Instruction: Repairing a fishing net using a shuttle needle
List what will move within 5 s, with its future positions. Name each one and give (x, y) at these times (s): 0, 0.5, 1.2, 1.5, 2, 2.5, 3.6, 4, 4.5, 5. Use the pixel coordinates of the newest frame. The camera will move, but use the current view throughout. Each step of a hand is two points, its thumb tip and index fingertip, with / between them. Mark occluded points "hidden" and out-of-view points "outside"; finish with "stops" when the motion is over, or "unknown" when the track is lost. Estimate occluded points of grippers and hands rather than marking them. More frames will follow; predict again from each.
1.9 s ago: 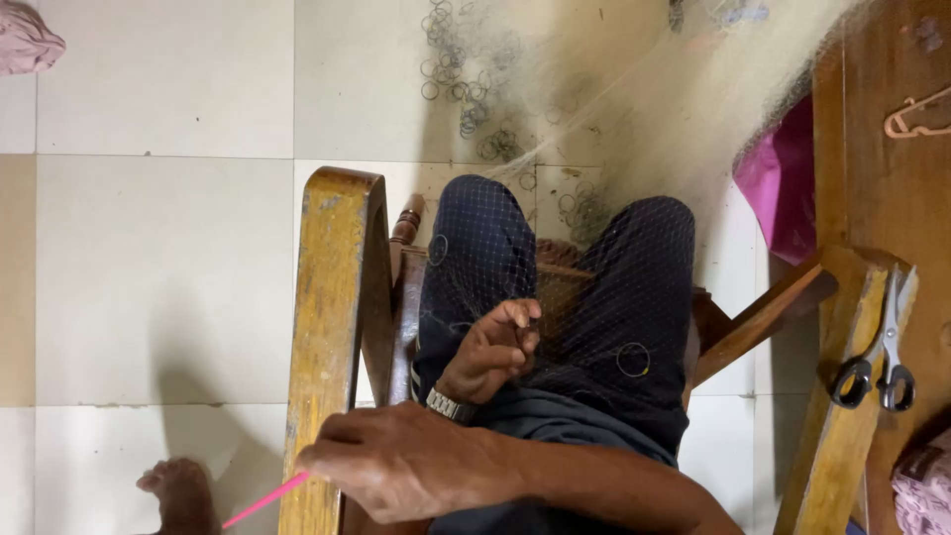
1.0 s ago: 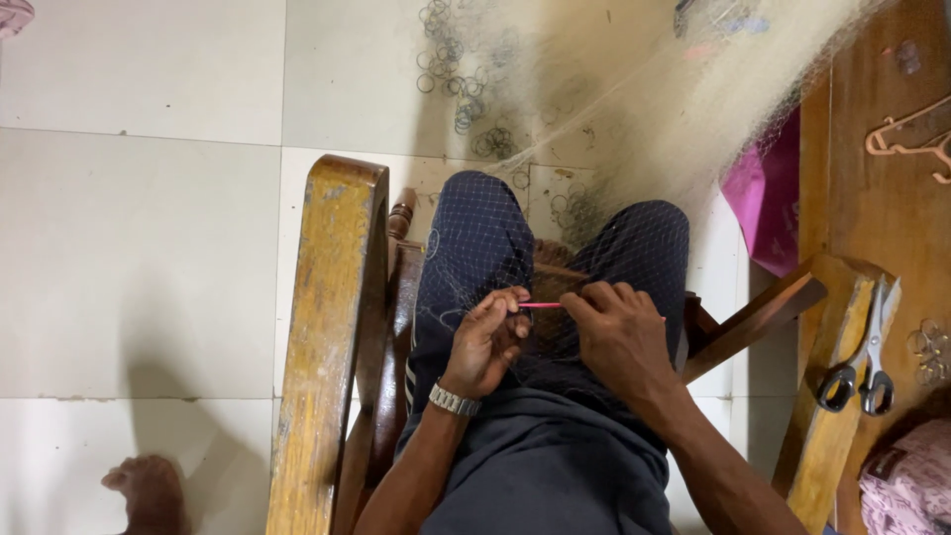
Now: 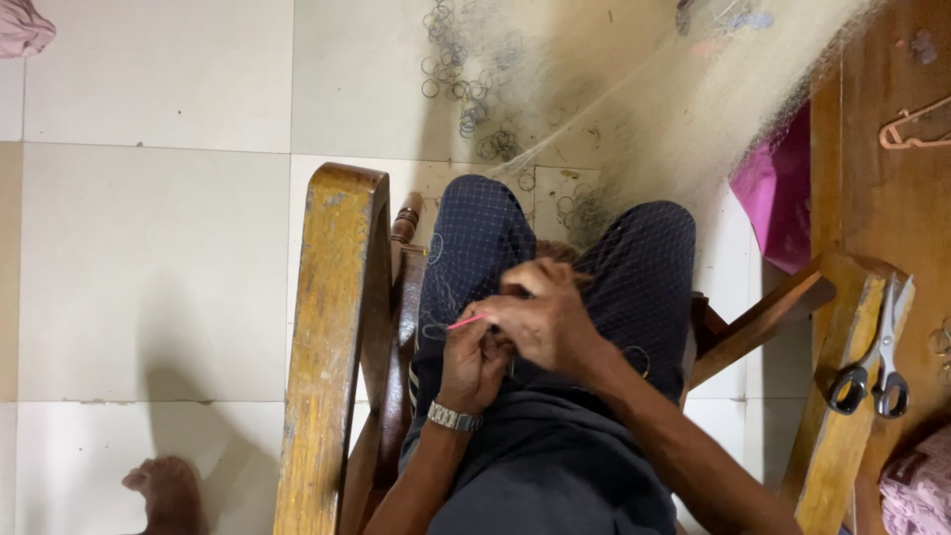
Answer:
pink shuttle needle: (473, 320) (332, 329) (278, 429) (283, 413) (286, 389) (548, 254) (547, 327) (545, 326) (527, 304) (546, 327)
fine white fishing net: (517, 247) (518, 250) (509, 263) (507, 267) (511, 267) (508, 269) (526, 258) stops
left hand: (492, 310)/(488, 317) (491, 313)/(487, 312) (480, 333)/(480, 325) (495, 336)/(492, 329) (504, 337)/(506, 335) (511, 331)/(512, 334) (520, 316)/(519, 316) stops
right hand: (489, 318)/(481, 312) (356, 330)/(354, 319) (320, 411)/(301, 412) (325, 396)/(306, 399) (340, 396)/(321, 390) (566, 262)/(557, 253) (565, 338)/(558, 327) (563, 339)/(556, 327) (548, 322)/(539, 310) (562, 345)/(556, 332)

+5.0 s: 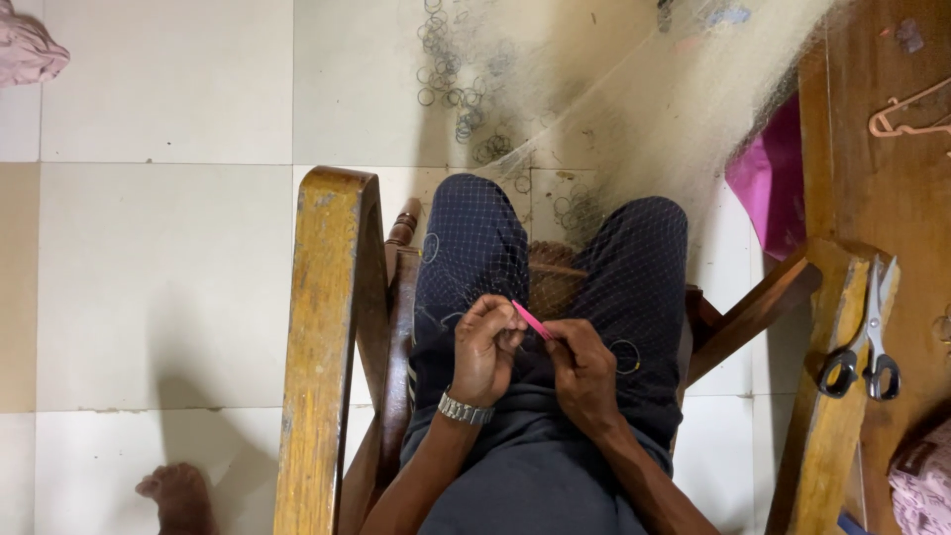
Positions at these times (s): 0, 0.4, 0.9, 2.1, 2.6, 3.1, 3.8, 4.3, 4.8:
pink shuttle needle: (532, 321) (502, 275) (515, 295) (529, 291) (551, 278) (542, 293) (530, 314) (542, 295) (527, 309)
right hand: (548, 338)/(542, 325) (518, 301)/(519, 280) (507, 355)/(515, 321) (547, 281)/(534, 282) (549, 274)/(537, 280) (555, 280)/(549, 289) (541, 301)/(518, 310) (564, 282)/(563, 295) (538, 295)/(526, 307)

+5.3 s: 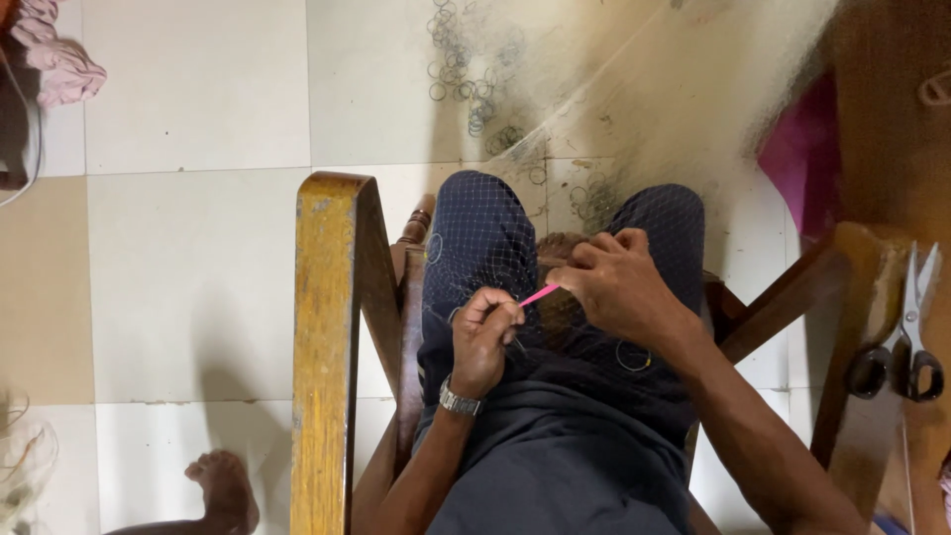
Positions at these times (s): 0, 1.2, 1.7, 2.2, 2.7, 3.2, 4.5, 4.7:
pink shuttle needle: (544, 293) (512, 331) (404, 459) (311, 447) (547, 291) (519, 312) (329, 505) (366, 495)
left hand: (515, 307)/(514, 313) (512, 310)/(514, 309) (510, 319)/(506, 325) (510, 338)/(504, 330) (503, 319)/(514, 325) (505, 311)/(516, 317) (488, 319)/(486, 312) (500, 312)/(500, 313)
right hand: (567, 274)/(562, 287) (531, 318)/(539, 327) (432, 404)/(427, 424) (353, 442)/(345, 441) (556, 279)/(549, 285) (536, 315)/(527, 301) (363, 484)/(352, 486) (393, 480)/(380, 477)

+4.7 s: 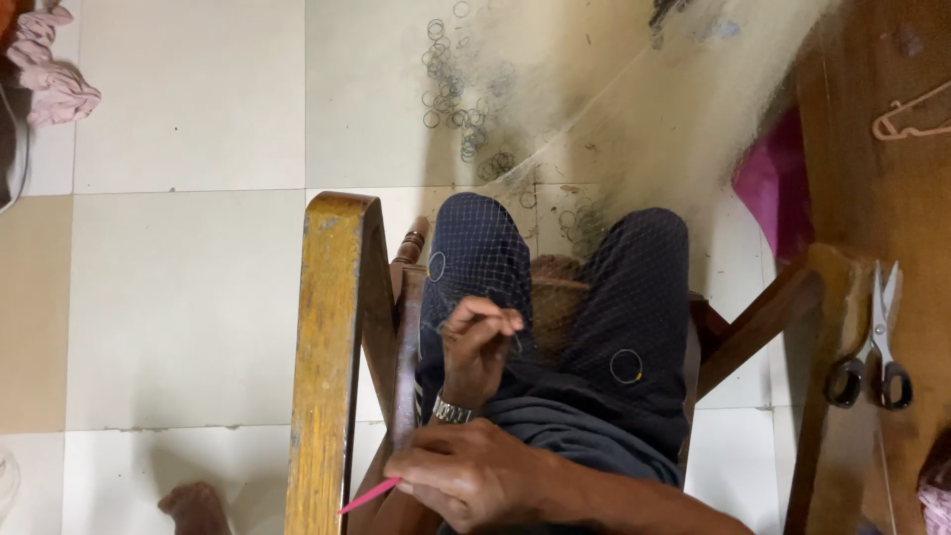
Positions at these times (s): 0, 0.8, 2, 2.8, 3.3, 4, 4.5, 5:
pink shuttle needle: (374, 492) (370, 413) (562, 354) (636, 302) (667, 336) (535, 292) (507, 307) (397, 380)
fine white fishing net: (511, 265) (510, 242) (513, 254) (530, 263) (521, 264) (512, 264) stops
left hand: (499, 318)/(498, 319) (515, 278)/(508, 277) (516, 307)/(504, 322) (526, 316)/(522, 328) (523, 324)/(519, 329) (493, 322)/(491, 329) (471, 314)/(481, 334) (480, 324)/(488, 335)
right hand: (401, 477)/(388, 475) (403, 395)/(394, 396) (570, 372)/(556, 350) (630, 297)/(621, 291) (628, 275)/(606, 265) (560, 284)/(561, 289) (519, 299)/(512, 292) (429, 361)/(410, 354)

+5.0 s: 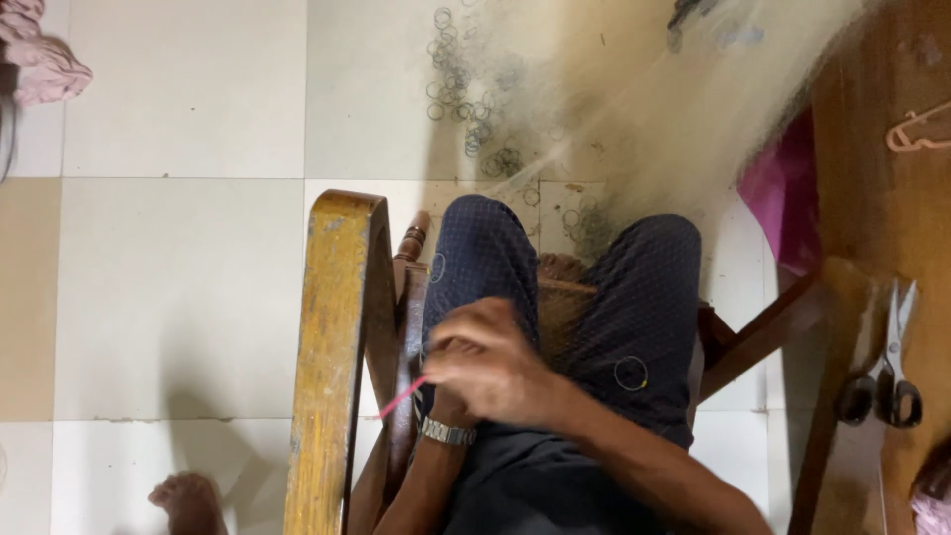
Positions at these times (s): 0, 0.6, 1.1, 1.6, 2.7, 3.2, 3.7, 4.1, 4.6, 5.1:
pink shuttle needle: (406, 394) (236, 436) (243, 512) (212, 491) (539, 261) (543, 338) (533, 336) (528, 330) (509, 294) (516, 323)
left hand: (486, 330)/(494, 342) (484, 331)/(485, 320) (500, 342)/(501, 336) (506, 347)/(506, 345) (504, 336)/(505, 333) (510, 331)/(509, 332) (516, 332)/(515, 337) (520, 332)/(517, 336) (528, 325)/(530, 331) (523, 327)/(526, 332)
right hand: (439, 374)/(420, 366) (278, 417)/(273, 413) (269, 493)/(271, 482) (256, 459)/(250, 454) (565, 270)/(564, 262) (572, 353)/(564, 337) (559, 352)/(551, 337) (554, 349)/(544, 332) (509, 306)/(518, 302) (536, 298)/(527, 299)

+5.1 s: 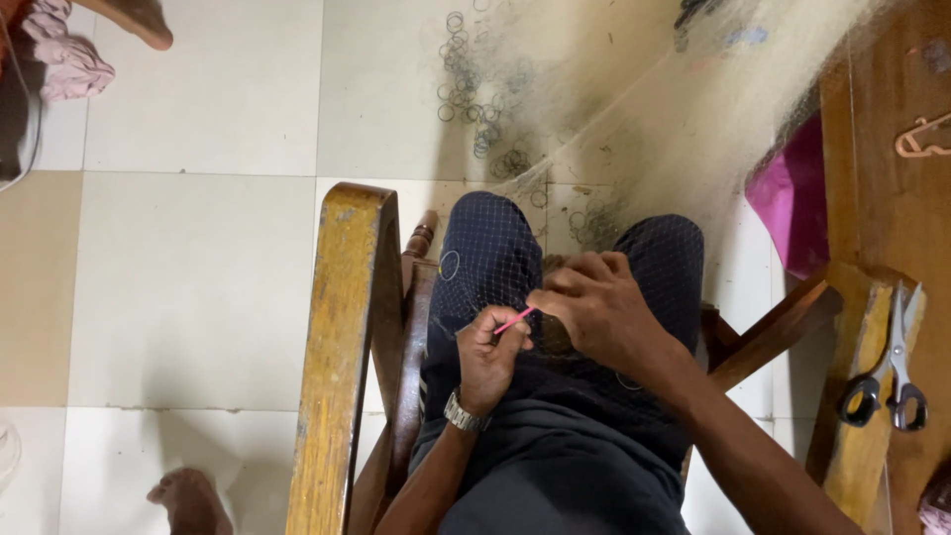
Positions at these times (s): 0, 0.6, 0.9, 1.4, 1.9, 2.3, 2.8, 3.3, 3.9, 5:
pink shuttle needle: (517, 318) (530, 332) (526, 349) outside outside outside (539, 291) (539, 324) (546, 329) (556, 307)
fine white fishing net: (522, 266) (527, 269) (527, 270) (510, 267) (504, 283) (518, 283) (522, 274) (513, 275) (512, 280) (522, 274)
left hand: (524, 324)/(527, 330) (524, 322)/(533, 329) (529, 322)/(532, 330) (514, 328)/(511, 336) (502, 351)/(502, 358) (504, 348)/(509, 359) (502, 327)/(504, 346) (504, 326)/(505, 340) (505, 328)/(509, 344) (497, 315)/(512, 339)
right hand: (537, 295)/(529, 295) (555, 316)/(546, 323) (537, 340)/(505, 322) outside outside (296, 532)/(294, 529) (569, 285)/(558, 283) (566, 324)/(557, 314) (581, 329)/(567, 322) (574, 297)/(568, 298)

